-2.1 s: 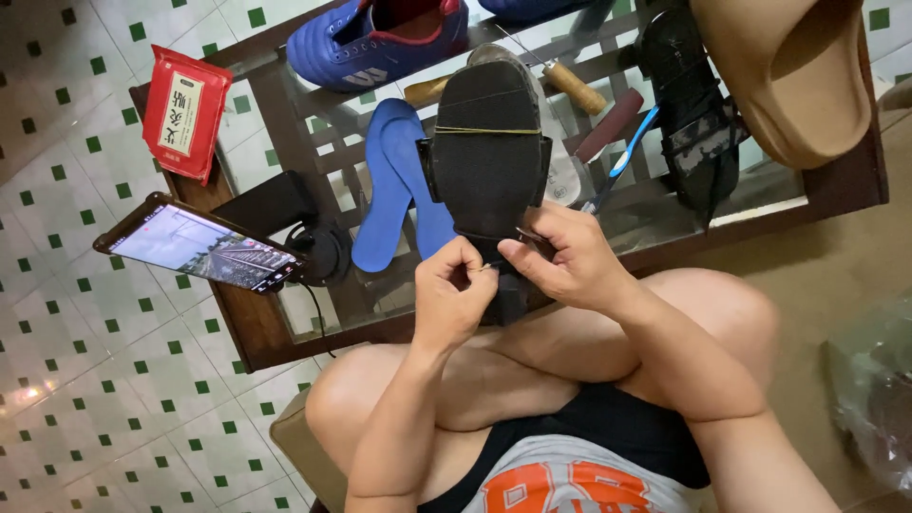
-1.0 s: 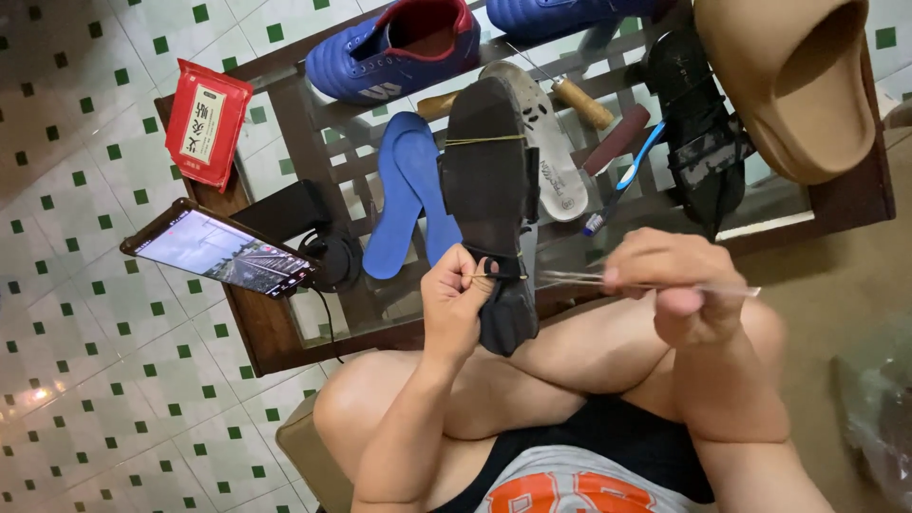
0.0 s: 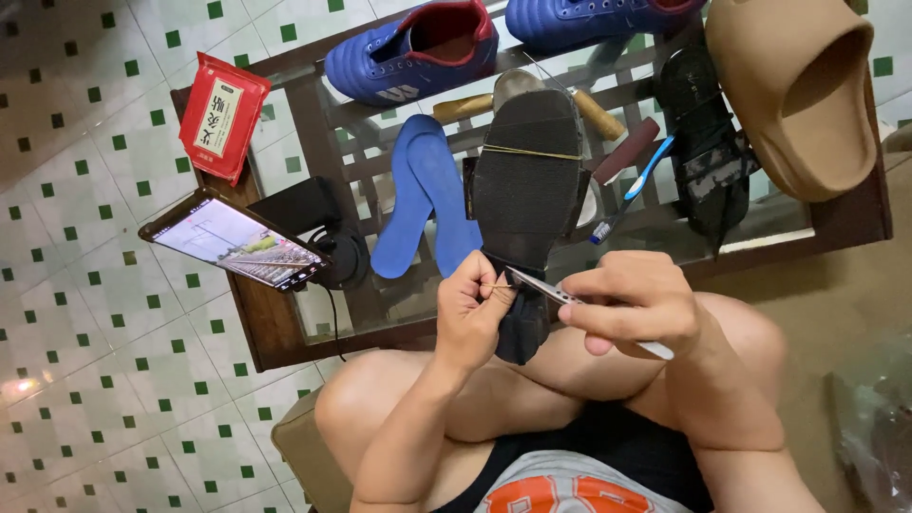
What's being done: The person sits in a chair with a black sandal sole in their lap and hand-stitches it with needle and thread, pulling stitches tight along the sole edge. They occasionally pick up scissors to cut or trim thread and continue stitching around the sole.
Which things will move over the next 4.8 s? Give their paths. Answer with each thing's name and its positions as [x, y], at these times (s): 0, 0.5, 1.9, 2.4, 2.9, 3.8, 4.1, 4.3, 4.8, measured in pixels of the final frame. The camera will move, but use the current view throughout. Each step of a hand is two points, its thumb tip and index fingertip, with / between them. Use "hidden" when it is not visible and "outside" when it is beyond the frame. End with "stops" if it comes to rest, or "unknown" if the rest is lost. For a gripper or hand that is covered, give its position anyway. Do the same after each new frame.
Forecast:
black sandal with rubber bands: [526, 214] [537, 223] [505, 235] [425, 196] [380, 178] [520, 214] [524, 214] [520, 212] [520, 223]
metal tweezers: [590, 312] [591, 304] hidden hidden hidden hidden [522, 286] [519, 275] [523, 284]
black lace: [520, 268] [522, 282] hidden hidden [562, 220] [645, 267] [641, 264] [629, 258] [627, 260]
left hand: [519, 272]/[488, 306] [522, 277]/[490, 309] [482, 267]/[462, 283] [423, 235]/[414, 252] [395, 223]/[387, 238] [503, 268]/[484, 295] [496, 274]/[485, 290] [504, 277]/[491, 282] [500, 271]/[498, 292]

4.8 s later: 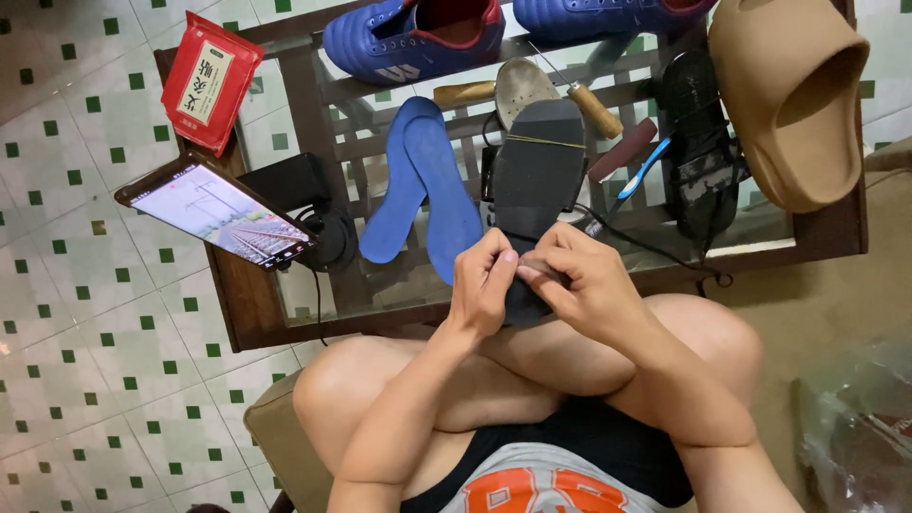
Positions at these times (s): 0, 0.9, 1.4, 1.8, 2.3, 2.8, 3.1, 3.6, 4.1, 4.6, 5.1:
black sandal with rubber bands: [534, 204] [555, 204] [558, 205] [555, 205] [562, 211] [562, 212] [561, 211] [558, 206] [553, 209] [564, 220] [571, 229]
metal tweezers: [534, 265] [558, 311] [563, 299] [564, 295] [560, 317] [556, 315] [557, 310] [570, 307] [595, 314] [586, 318] [591, 287]
black lace: [641, 245] [648, 248] [653, 249] [655, 249] [655, 250] [657, 251] [659, 251] [660, 249] [664, 252] [678, 251] [677, 252]
left hand: [510, 252]/[507, 273] [525, 283]/[507, 292] [527, 284]/[508, 293] [526, 282]/[510, 292] [525, 288]/[514, 295] [531, 286]/[514, 295] [533, 287]/[517, 292] [527, 282]/[511, 292] [535, 271]/[511, 291] [544, 279]/[514, 291] [532, 285]/[525, 288]
right hand: [528, 270]/[519, 275] [565, 309]/[546, 306] [544, 281]/[530, 276] [544, 279]/[533, 274] [547, 284]/[524, 290] [552, 285]/[538, 300] [549, 293]/[541, 294] [548, 279]/[540, 277] [560, 290]/[550, 294] [567, 289]/[559, 281] [564, 277]/[556, 268]

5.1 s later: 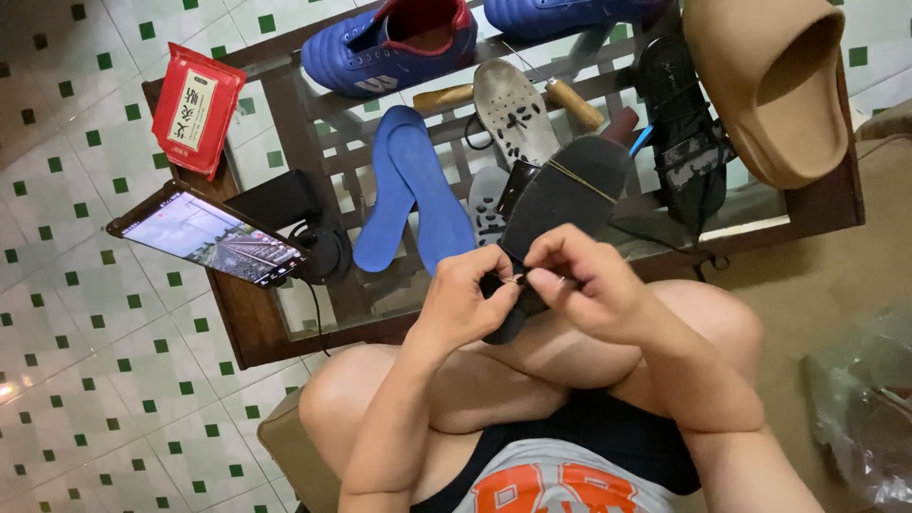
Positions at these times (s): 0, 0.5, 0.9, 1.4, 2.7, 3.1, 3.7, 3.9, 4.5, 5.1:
black sandal with rubber bands: [553, 225] [471, 175] [456, 177] [477, 168] stops
metal tweezers: [567, 282] [602, 226] [626, 188] [651, 147] [627, 161] [646, 141] [599, 144] [601, 142] [598, 148] [594, 150]
black lace: [648, 241] [649, 302] [561, 207] [569, 182] [570, 187] [564, 199] [566, 193] [565, 189] [559, 192] [555, 193]
left hand: [511, 285]/[503, 287] [457, 232]/[449, 237] [419, 249]/[408, 232] [294, 284]/[232, 256] [228, 262]/[188, 242] [264, 268]/[192, 275] [315, 239]/[215, 257] [290, 273]/[207, 259] [297, 254]/[226, 249] [344, 288]/[349, 283]
right hand: [540, 274]/[531, 266] [777, 264]/[763, 244] [696, 197]/[670, 165] [622, 155]/[614, 161] [611, 172]/[613, 166] [629, 177]/[639, 110] [608, 172]/[600, 135] [608, 165]/[600, 134] [605, 165]/[595, 139] [598, 165]/[591, 144]

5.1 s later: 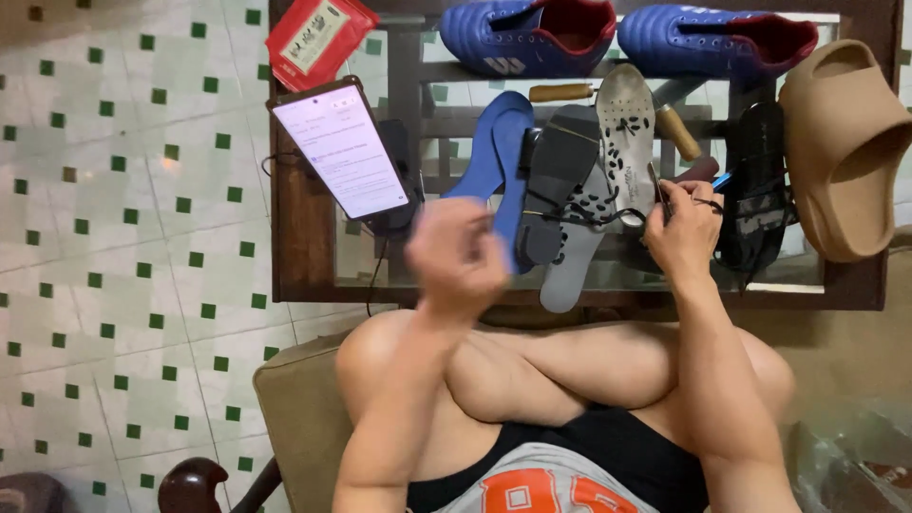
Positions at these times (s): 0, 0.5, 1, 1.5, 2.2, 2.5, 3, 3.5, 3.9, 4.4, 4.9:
black sandal with rubber bands: [556, 180] [551, 184] [546, 187] [549, 190] [562, 183] [590, 184] [581, 188] [591, 194] [607, 202] [581, 195] [556, 185]
metal tweezers: [660, 192] [652, 185] [697, 188] [597, 225] [611, 207] [623, 190] [606, 227] [597, 234] [589, 240] [579, 248] [561, 271]
black lace: [628, 215] [621, 221] [621, 224] [669, 229] [678, 223] [691, 216] [694, 234] [692, 213] [690, 214] [678, 228] [664, 224]
left hand: [478, 227]/[495, 221] [536, 229]/[509, 206] [523, 225]/[508, 217] [526, 226]/[511, 214] [536, 219]/[528, 217] [553, 227]/[552, 216] [559, 246]/[548, 210] [570, 258]/[557, 217] [567, 267]/[563, 227] [557, 246]/[556, 215] [537, 240]/[539, 202]
right hand: [659, 206]/[659, 186] [660, 200]/[661, 185] [687, 214]/[685, 197] [586, 229]/[584, 211] [588, 219]/[588, 201] [595, 203]/[608, 227] [596, 239]/[600, 242] [581, 220]/[577, 217] [576, 218]/[556, 219] [571, 238]/[569, 233] [568, 254]/[555, 259]

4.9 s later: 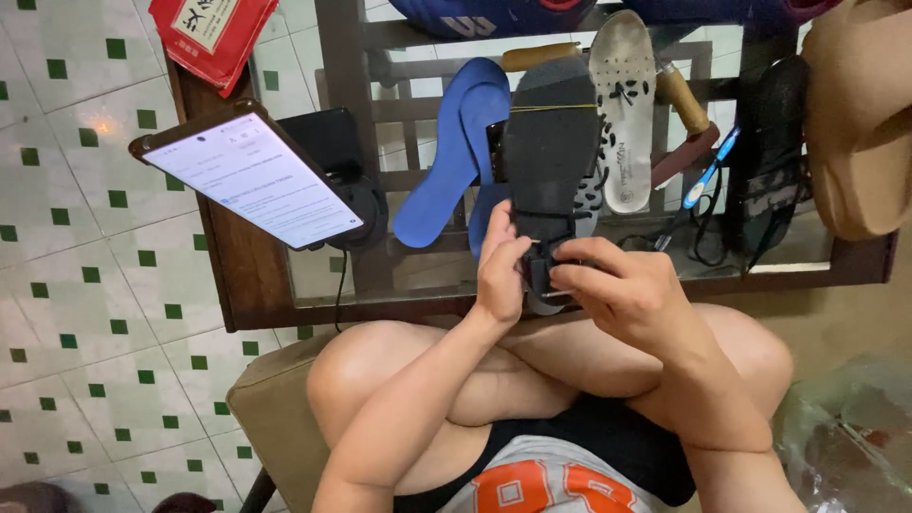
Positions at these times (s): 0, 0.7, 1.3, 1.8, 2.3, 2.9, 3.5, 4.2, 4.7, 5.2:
black sandal with rubber bands: [549, 174] [557, 174] [552, 181] [558, 191] [557, 189] [570, 191] [584, 205] [546, 218] [507, 164] [565, 176]
metal tweezers: [559, 294] [562, 282] [564, 273] [556, 274] [561, 253] [563, 264] [564, 274] hidden hidden [580, 251]
black lace: [684, 228] [690, 231] [683, 242] [678, 247] [680, 243] [671, 242] [680, 236] [738, 231] [685, 187] [701, 186]
left hand: [527, 241]/[527, 191] [548, 260]/[537, 195] [537, 265]/[521, 206] [537, 270]/[525, 204] [536, 258]/[514, 202] [529, 241]/[531, 218] [538, 258]/[537, 222] [517, 260]/[513, 219] [496, 239]/[486, 185] [533, 257]/[524, 202]
right hand: [567, 272]/[551, 279] [570, 282]/[547, 297] [564, 248]/[550, 250] [551, 246]/[539, 250] [552, 246]/[548, 247] [556, 255]/[539, 243] [573, 266]/[551, 248] outside [810, 227]/[818, 183] [564, 224]/[553, 219]

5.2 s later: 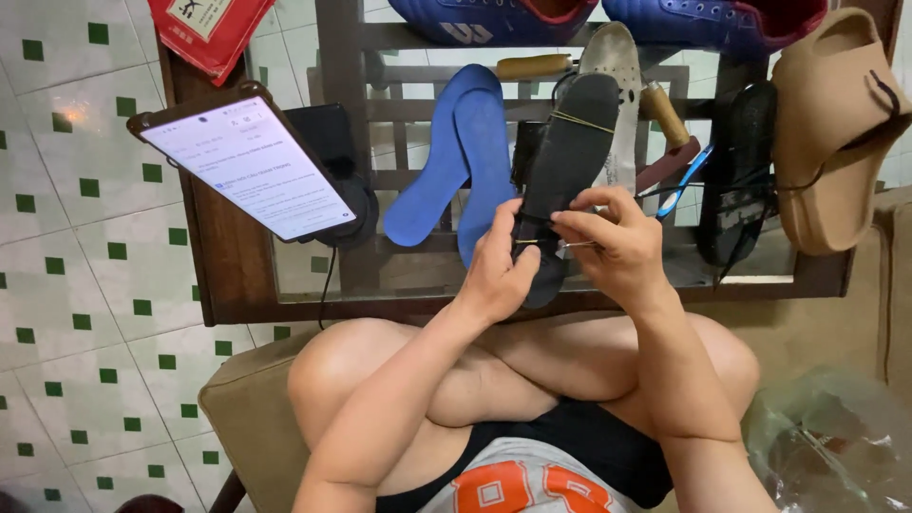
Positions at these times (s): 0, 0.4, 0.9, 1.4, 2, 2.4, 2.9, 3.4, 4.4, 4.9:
black sandal with rubber bands: [566, 174] [568, 179] [551, 177] [557, 178] [570, 180] [571, 182] [566, 186] [582, 195] [578, 197] [563, 192]
metal tweezers: [579, 245] [558, 271] [552, 297] [572, 296] [557, 275] [567, 266] [580, 268] [556, 269] [551, 290] hidden
black lace: [691, 187] [689, 187] [682, 201] [679, 205] [694, 204] [682, 210] [677, 217] [684, 216] [674, 215] [690, 250]
left hand: [533, 251]/[525, 198] [535, 249]/[533, 201] [532, 247]/[526, 190] [536, 251]/[532, 194] [535, 254]/[540, 203] [538, 256]/[542, 200] [532, 239]/[533, 218] [539, 263]/[549, 222] [549, 268]/[552, 207] [527, 257]/[532, 200]
right hand: [563, 220]/[555, 213] [554, 230]/[549, 230] [561, 259]/[551, 256] [552, 267]/[547, 264] [551, 236]/[545, 239] [552, 246]/[550, 243] [552, 253]/[545, 251] [557, 243]/[549, 240] [571, 275]/[557, 256] [815, 232]/[823, 223]

